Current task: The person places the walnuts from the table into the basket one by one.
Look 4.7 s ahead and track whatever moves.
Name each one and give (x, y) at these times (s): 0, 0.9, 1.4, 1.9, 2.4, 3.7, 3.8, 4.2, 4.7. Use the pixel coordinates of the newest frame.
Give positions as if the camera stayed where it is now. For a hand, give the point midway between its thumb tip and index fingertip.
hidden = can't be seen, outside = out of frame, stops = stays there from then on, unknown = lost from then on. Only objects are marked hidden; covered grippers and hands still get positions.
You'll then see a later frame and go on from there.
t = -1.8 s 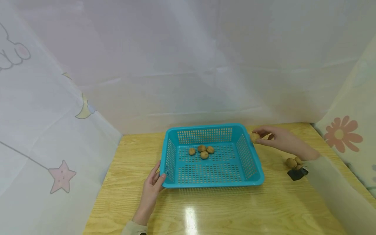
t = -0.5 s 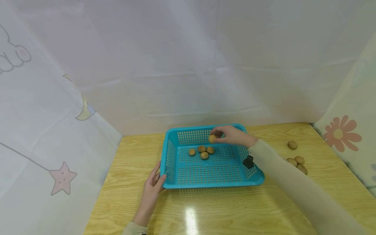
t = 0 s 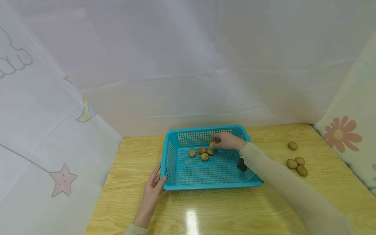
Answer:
brown walnut: (213, 145) (219, 153) stops
brown walnut: (293, 146) (293, 146) hidden hidden hidden (292, 147) (291, 147) (287, 146) (278, 143)
right hand: (216, 145) (222, 141) (240, 137) (264, 137) (285, 141) (296, 146) (295, 146) (291, 145) (281, 144)

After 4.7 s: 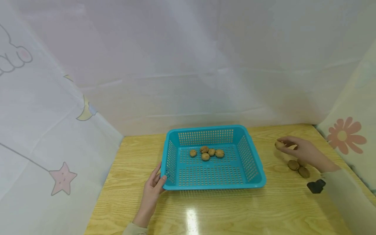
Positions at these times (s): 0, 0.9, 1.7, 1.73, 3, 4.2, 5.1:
brown walnut: (280, 144) (255, 138) (220, 137) (219, 138) (213, 146) stops
right hand: (283, 145) (258, 138) (223, 139) (222, 139) (223, 143) (275, 143) (301, 158)

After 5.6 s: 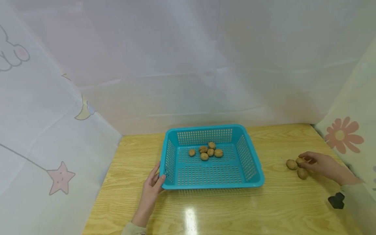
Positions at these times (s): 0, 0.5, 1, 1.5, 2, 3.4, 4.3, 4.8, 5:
brown walnut: (301, 161) (299, 157) (289, 153) (276, 149) (257, 144) (211, 140) (239, 172) stops
right hand: (305, 162) (301, 158) (292, 154) (280, 150) (260, 145) (214, 142) (213, 151) (226, 144) (234, 142)

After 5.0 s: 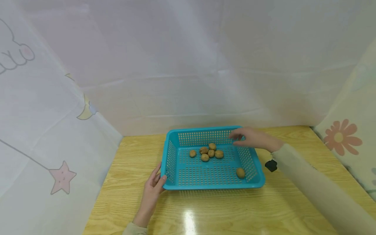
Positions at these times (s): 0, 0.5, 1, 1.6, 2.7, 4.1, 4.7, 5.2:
brown walnut: (291, 165) (291, 165) (291, 165) (291, 165) (285, 160) (227, 148) (203, 164) (198, 172)
right hand: (235, 142) (257, 142) (277, 152) (291, 162) (288, 161) (229, 149) (204, 165) (201, 170)

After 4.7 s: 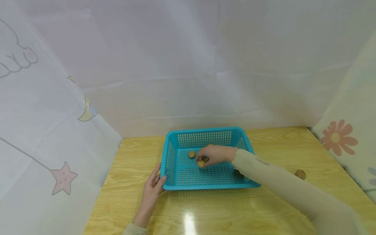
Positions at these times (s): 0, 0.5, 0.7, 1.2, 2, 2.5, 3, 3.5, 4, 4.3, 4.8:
brown walnut: (201, 163) (197, 171) (188, 179) stops
brown walnut: (300, 174) (300, 174) (300, 174) (300, 174) (300, 174) (300, 174) (300, 174) (300, 174) (299, 173) (297, 173) (290, 168)
right hand: (203, 166) (200, 170) (200, 166) (210, 158) (239, 150) (262, 151) (284, 157) (303, 169) (305, 175) (303, 175) (294, 169)

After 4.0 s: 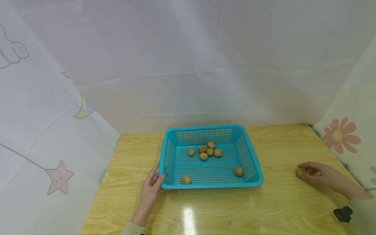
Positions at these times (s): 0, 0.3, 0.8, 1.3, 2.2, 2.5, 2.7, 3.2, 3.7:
brown walnut: (300, 172) (298, 172) (292, 167) (284, 162) (256, 150) (240, 148) (233, 147) (215, 153) (208, 164)
right hand: (306, 173) (304, 174) (295, 168) (287, 163) (259, 151) (243, 149) (235, 148) (218, 154) (210, 165)

